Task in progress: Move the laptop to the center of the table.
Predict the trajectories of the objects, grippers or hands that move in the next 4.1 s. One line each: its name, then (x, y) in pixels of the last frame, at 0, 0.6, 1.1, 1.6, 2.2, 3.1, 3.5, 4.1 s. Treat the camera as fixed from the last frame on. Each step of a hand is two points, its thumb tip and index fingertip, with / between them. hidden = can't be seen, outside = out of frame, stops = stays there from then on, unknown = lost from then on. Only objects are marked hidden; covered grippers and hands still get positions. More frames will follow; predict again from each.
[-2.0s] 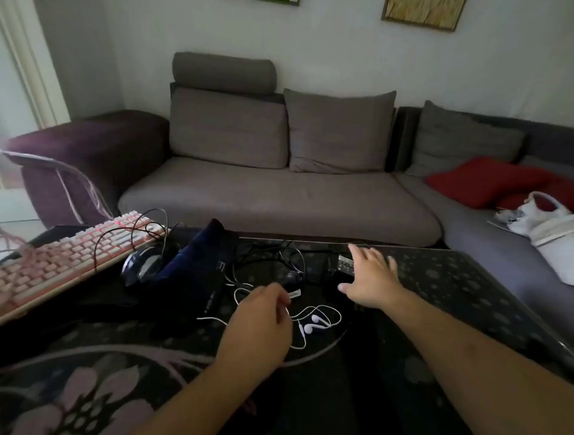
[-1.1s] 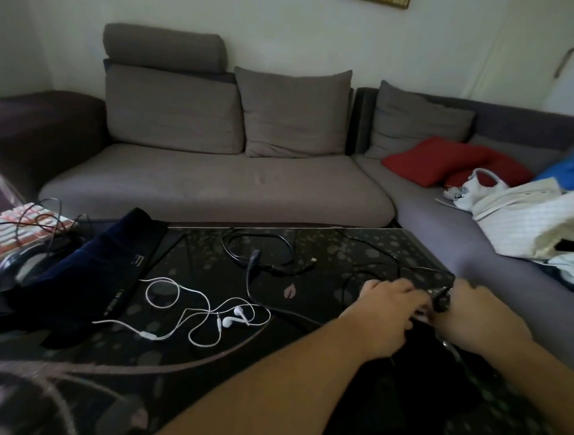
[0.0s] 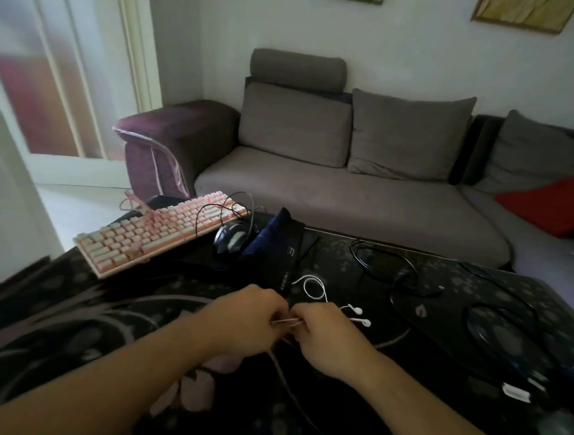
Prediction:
white wired earphones: (316, 305) (123, 350) (125, 329) stops
dark blue folded mouse pad: (274, 251) (273, 241) (276, 253) (361, 285) (558, 416) outside outside outside
black and silver wired mouse: (232, 237) (232, 237) (232, 237) (232, 237) (232, 237) (227, 228) (290, 255) outside
left hand: (294, 322)/(281, 326) (74, 348)/(101, 321) (255, 258)/(263, 278) (371, 299)/(394, 279) (556, 429)/(559, 410) (199, 243)/(209, 239) (268, 276)/(284, 261) (452, 380)/(475, 378)
right hand: (295, 324)/(296, 337) (221, 281)/(221, 247) (267, 287)/(261, 261) (407, 317)/(420, 320) outside (204, 231)/(231, 202) (271, 272)/(280, 250) outside/(554, 417)

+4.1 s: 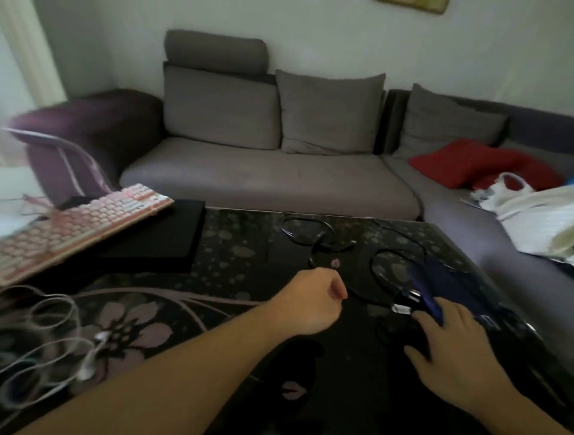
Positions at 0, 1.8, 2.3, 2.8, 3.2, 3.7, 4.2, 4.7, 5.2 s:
black laptop: (135, 238) (135, 238) (116, 223) (149, 218) (239, 257) (225, 283) (234, 280) (252, 280) (251, 278)
black and silver wired mouse: (422, 336) hidden hidden hidden hidden (443, 351) stops
pink and white keyboard: (76, 229) hidden outside stops
right hand: (397, 349)/(408, 313) (129, 319)/(122, 301) (174, 241)/(186, 238) (196, 227)/(214, 222) (302, 266)/(324, 246) (295, 296)/(315, 277) (299, 288)/(318, 269) (319, 290)/(336, 271) (318, 288)/(335, 269)

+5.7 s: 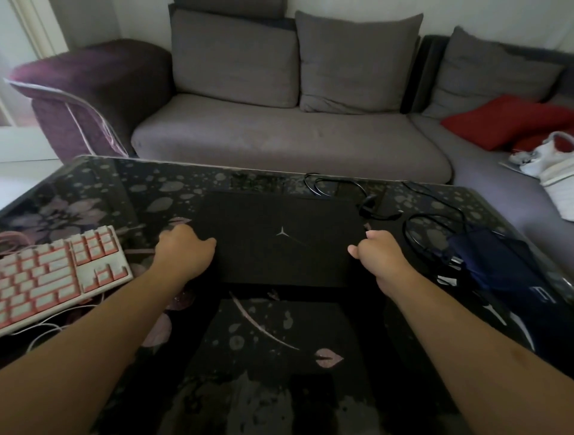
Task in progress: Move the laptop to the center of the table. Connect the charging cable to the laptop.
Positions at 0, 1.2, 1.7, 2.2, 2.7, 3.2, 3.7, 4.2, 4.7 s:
black charging cable with yellow tip: (338, 188) (338, 188) (344, 189) (400, 153) (478, 62) (389, 71) (380, 152) (363, 178) (378, 145)
left hand: (212, 236)/(193, 241) (308, 260)/(315, 244) (342, 239)/(348, 220) (343, 242)/(349, 225) (391, 208)/(401, 184) (434, 82)/(442, 108) (405, 166)/(416, 177) (387, 188)/(396, 199) (410, 155)/(424, 167)
right hand: (356, 249)/(372, 231) (392, 267)/(381, 254) (390, 205)/(385, 205) (447, 120)/(452, 113) outside (562, 116)/(550, 91) (489, 204)/(492, 214) (468, 196)/(467, 199) (559, 123)/(554, 120)

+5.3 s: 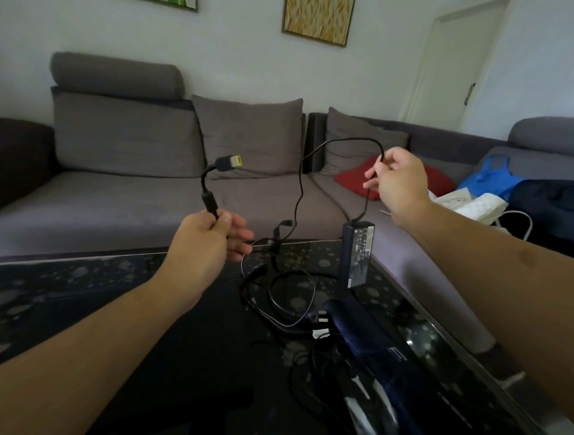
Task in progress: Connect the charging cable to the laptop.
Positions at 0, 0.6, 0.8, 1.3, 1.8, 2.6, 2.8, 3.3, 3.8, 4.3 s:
black laptop: (117, 359) (117, 359) (117, 359) (117, 359) (117, 359) (117, 359) (117, 359) (117, 359) (117, 359) (139, 345)
black power adapter brick: (357, 255) (395, 271) (388, 289) (370, 296) (343, 262) (311, 275) (311, 275) (311, 275) hidden hidden
black charging cable with yellow tip: (210, 202) (225, 223) (241, 222) (273, 234) (270, 241) (257, 244) (252, 241) (193, 186) (128, 232) (163, 262)
left hand: (223, 217)/(241, 226) (237, 235)/(253, 245) (251, 235)/(267, 245) (280, 246)/(294, 256) (277, 251)/(290, 261) (264, 255)/(276, 265) (260, 252)/(272, 264) (199, 194)/(208, 203) (111, 216)/(122, 206) (143, 293)/(130, 279)
right hand: (385, 167)/(377, 171) (399, 185)/(391, 187) (381, 205)/(373, 209) (339, 272)/(354, 244) (341, 277)/(338, 254) (315, 286)/(305, 259) (288, 259)/(280, 232) (202, 174)/(178, 157) (143, 240)/(134, 234) (174, 274)/(174, 285)

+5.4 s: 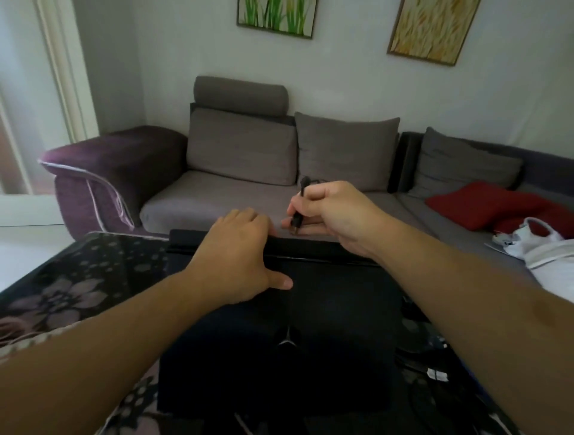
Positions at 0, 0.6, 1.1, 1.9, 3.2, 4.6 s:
black laptop: (286, 336) (289, 371) (286, 368) (287, 368) (279, 323) (277, 331)
black charging cable with yellow tip: (304, 187) (278, 187) (265, 188) (277, 190) (261, 220) (289, 265)
left hand: (294, 282)/(279, 235) (282, 288)/(267, 262) (280, 286)/(271, 251) (279, 287)/(268, 250) (270, 253)/(264, 236) (269, 275)/(265, 270)
right hand: (294, 203)/(289, 214) (278, 215)/(268, 217) (272, 217)/(264, 216) (280, 220)/(272, 220) (361, 320)/(347, 314) (364, 277)/(361, 280)

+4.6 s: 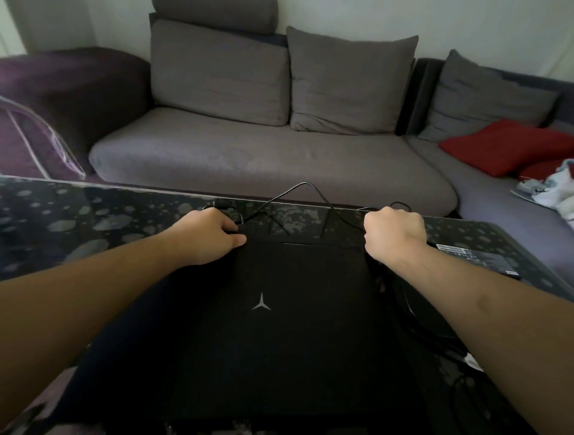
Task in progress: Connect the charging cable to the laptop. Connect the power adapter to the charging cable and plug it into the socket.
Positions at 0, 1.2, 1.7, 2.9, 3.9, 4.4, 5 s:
black laptop: (260, 309) (233, 294) stops
black power cord with white tag: (444, 336) (444, 336) (439, 310) (464, 195) (481, 340) (480, 260) (533, 280)
left hand: (247, 233)/(243, 227) (333, 343)/(344, 320) (396, 342)/(409, 331) outside (491, 305)/(500, 339) (566, 142)/outside outside
right hand: (380, 234)/(377, 239) (394, 345)/(388, 318) (493, 318)/(504, 323) outside outside/(568, 286) outside outside

